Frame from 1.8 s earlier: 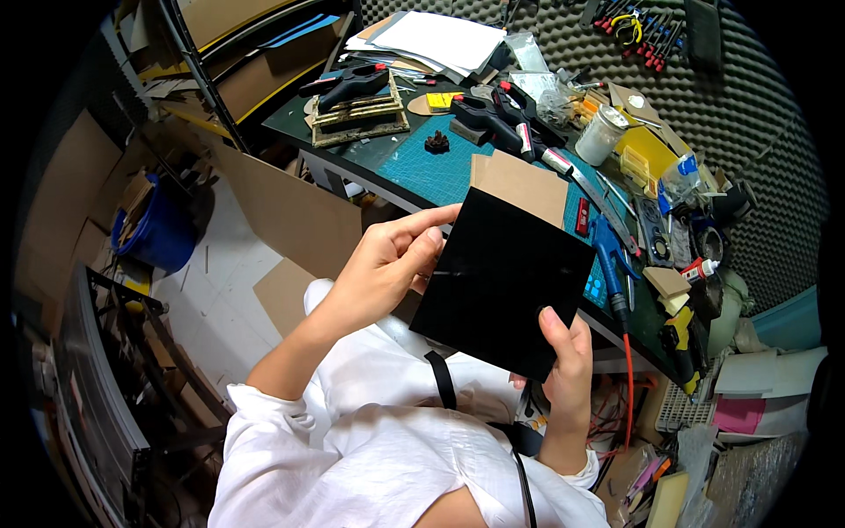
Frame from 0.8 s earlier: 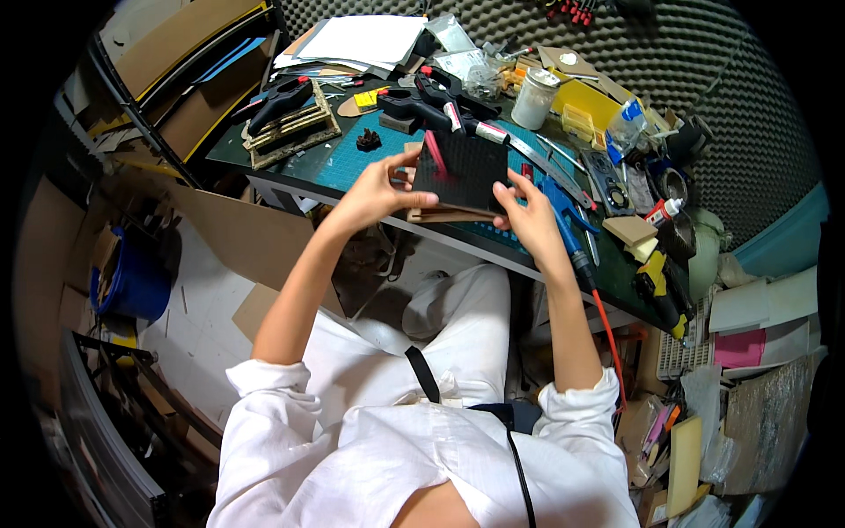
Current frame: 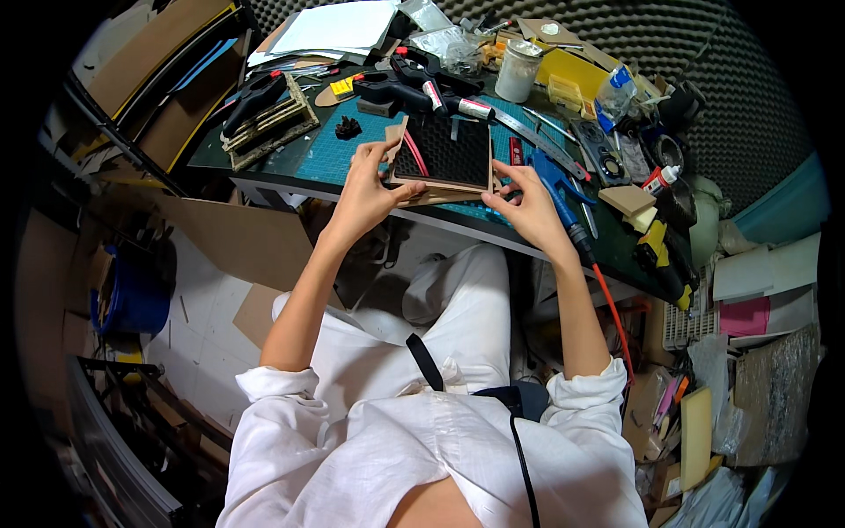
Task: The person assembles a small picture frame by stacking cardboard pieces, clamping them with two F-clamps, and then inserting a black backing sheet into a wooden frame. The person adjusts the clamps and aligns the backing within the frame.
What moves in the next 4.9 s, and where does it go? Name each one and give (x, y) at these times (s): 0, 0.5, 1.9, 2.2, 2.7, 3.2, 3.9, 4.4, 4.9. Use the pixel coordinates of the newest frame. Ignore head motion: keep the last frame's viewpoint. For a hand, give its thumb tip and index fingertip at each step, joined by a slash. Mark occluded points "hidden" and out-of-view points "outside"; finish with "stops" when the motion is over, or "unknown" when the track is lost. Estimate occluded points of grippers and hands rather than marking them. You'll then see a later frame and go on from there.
stacked brown cardboard frame base: (440, 161) (449, 162) (499, 168) (490, 167) (474, 164) (478, 160) (471, 155) (467, 156) (458, 159)
left hand: (424, 185)/(400, 140) (417, 195)/(394, 158) (417, 198)/(387, 152) (409, 199)/(382, 153) (407, 207)/(392, 168) (408, 190)/(392, 161) (412, 188)/(397, 161) (413, 188)/(399, 161) (384, 193)/(389, 197)
right hand: (484, 197)/(494, 163) (489, 187)/(495, 157) (483, 191)/(494, 156) (492, 190)/(501, 156) (496, 193)/(501, 162) (490, 188)/(493, 163) (490, 186)/(494, 161) (490, 187)/(495, 161) (506, 190)/(499, 167)

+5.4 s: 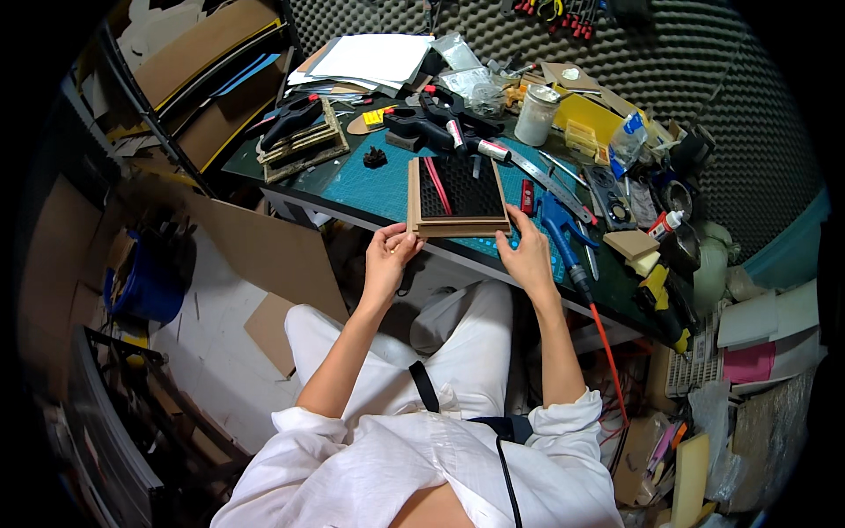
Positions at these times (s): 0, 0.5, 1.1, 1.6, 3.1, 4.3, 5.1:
left hand: (411, 232)/(406, 226) (401, 233)/(398, 228) (402, 234)/(400, 227) (391, 220)/(407, 230) (412, 242)/(400, 214) (405, 232)/(399, 209) (401, 235)/(392, 209)
right hand: (502, 232)/(510, 206) (493, 241)/(503, 211) (490, 240)/(502, 212) (492, 243)/(504, 212) (488, 249)/(502, 210) (485, 247)/(499, 213) (477, 248)/(496, 215)

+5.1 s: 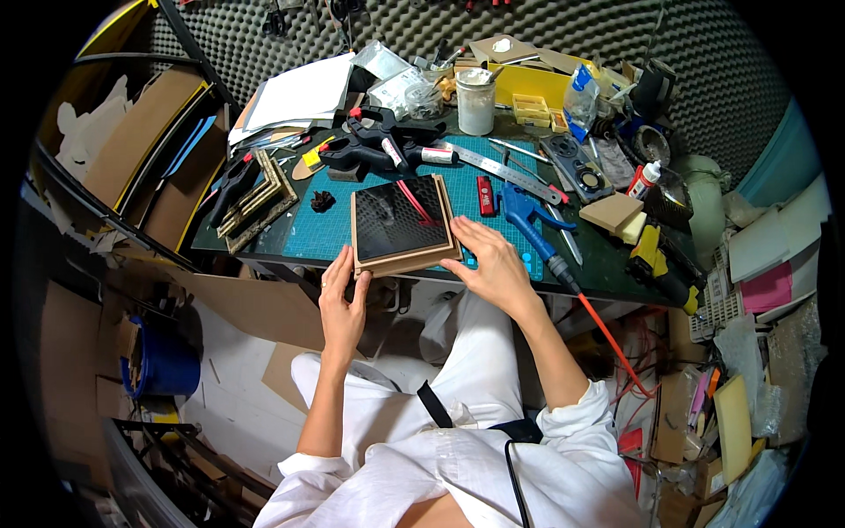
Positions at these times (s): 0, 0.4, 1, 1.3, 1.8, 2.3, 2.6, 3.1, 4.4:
left hand: (366, 272)/(351, 248) (365, 274)/(351, 251) (371, 272)/(357, 247) (368, 262)/(361, 245) (366, 263)/(360, 244) (380, 272)/(357, 244) (380, 280)/(356, 250) (362, 267)/(347, 236) (368, 209)/(361, 179)
right hand: (446, 264)/(457, 223) (446, 263)/(456, 223) (455, 253)/(463, 218) (457, 241)/(459, 218) (455, 250)/(460, 218) (457, 251)/(461, 217) (452, 260)/(463, 212) (452, 258)/(463, 213) unknown

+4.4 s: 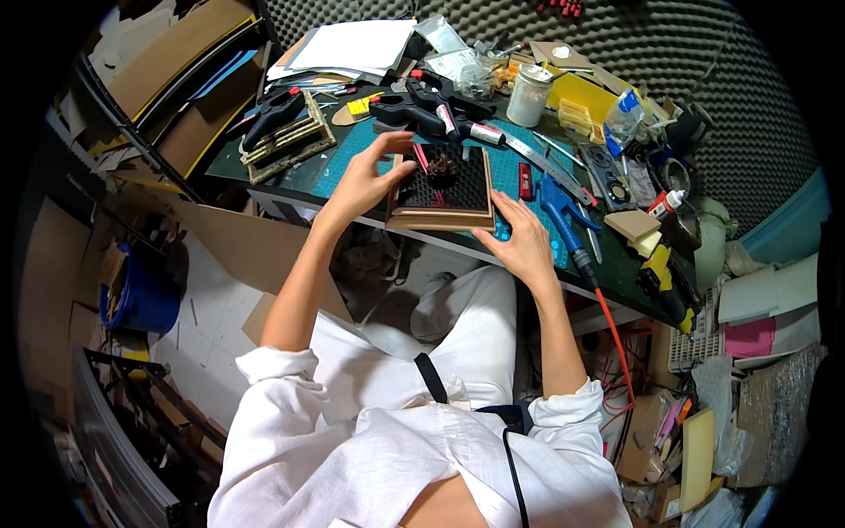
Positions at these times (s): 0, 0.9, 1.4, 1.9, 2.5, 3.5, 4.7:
left hand: (416, 165)/(413, 136) (411, 213)/(399, 178) (413, 215)/(401, 181) (414, 218)/(401, 182) (413, 214)/(401, 184) (409, 232)/(380, 173) (404, 233)/(398, 189)

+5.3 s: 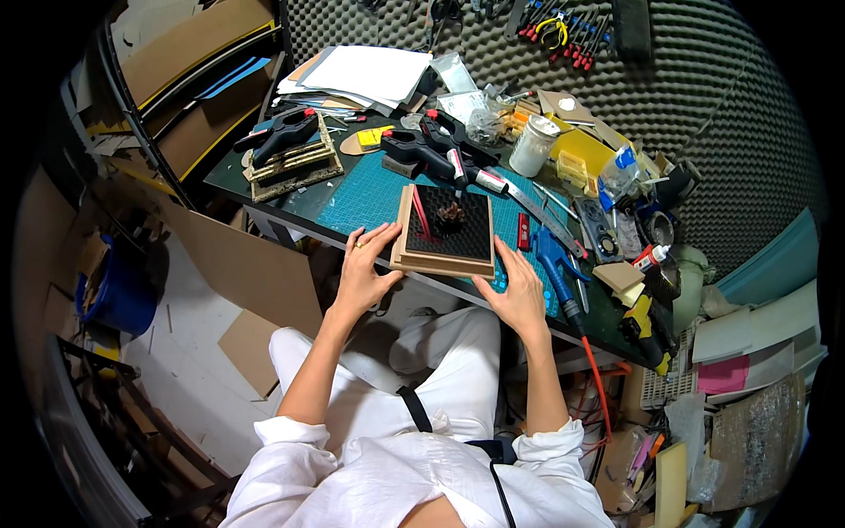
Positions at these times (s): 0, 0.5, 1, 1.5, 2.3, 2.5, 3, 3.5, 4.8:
glossy black square sheet: (449, 222) (449, 222) (449, 222) (448, 221) (427, 218) (414, 216) (390, 211) stops
stacked brown cardboard frame base: (445, 231) (445, 231) (445, 231) (443, 230) (424, 227) (411, 225) (388, 220) stops
small dark brown pinecone-like ornament: (452, 213) (452, 213) (452, 213) (452, 211) (428, 210) (414, 207) (388, 202) stops
left hand: (401, 271)/(399, 226) (400, 268)/(399, 227) (411, 274)/(399, 223) (413, 276)/(400, 222) (392, 270)/(379, 220) (381, 268)/(365, 219) (367, 267)/(342, 220) (387, 217)/(376, 181) (359, 227)/(360, 239)
right hand: (477, 279)/(500, 237) (476, 278)/(500, 238) (476, 278)/(497, 238) (474, 278)/(494, 239) (456, 275)/(475, 236) (445, 270)/(462, 232) (426, 261)/(439, 222) (429, 255)/(450, 215) (411, 275)/(401, 271)

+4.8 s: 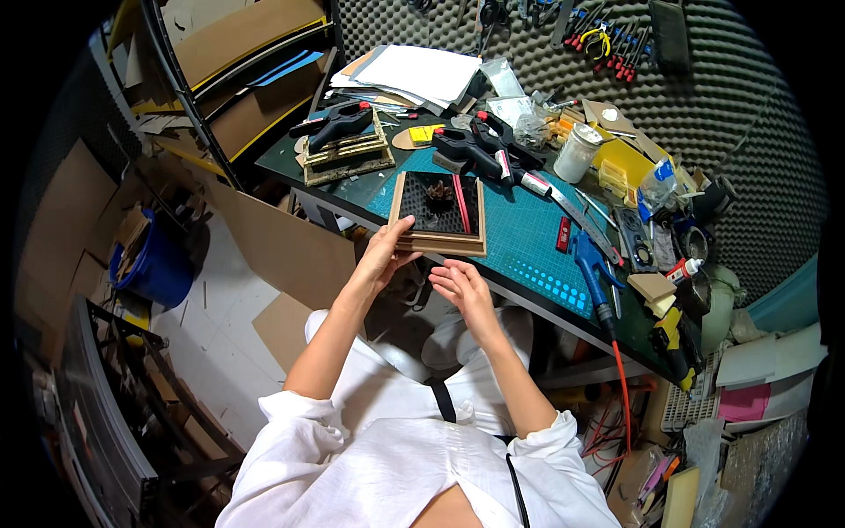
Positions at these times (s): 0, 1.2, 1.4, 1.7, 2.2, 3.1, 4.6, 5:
glossy black square sheet: (438, 203) (489, 94) (509, 64) (516, 58) (508, 55) (496, 57) (422, 213) (419, 216)
stacked brown cardboard frame base: (438, 213) (488, 120) (505, 93) (511, 77) (503, 76) (492, 77) (421, 224) (418, 225)
small dark brown pinecone-like ornament: (440, 194) (492, 79) (506, 42) (512, 33) (506, 32) (494, 33) (421, 199) (420, 207)
left hand: (409, 217)/(409, 229) (458, 91)/(456, 115) (472, 57)/(468, 84) (476, 33)/(474, 60) (466, 32)/(468, 57) (448, 30)/(456, 59) (378, 223)/(389, 238) (382, 228)/(389, 241)
right hand: (455, 267)/(445, 264) (558, 118)/(517, 125) (576, 88)/(535, 94) (584, 66)/(544, 73) (578, 64)/(539, 71) (565, 62)/(527, 72) (468, 235)/(447, 244) (446, 275)/(431, 297)

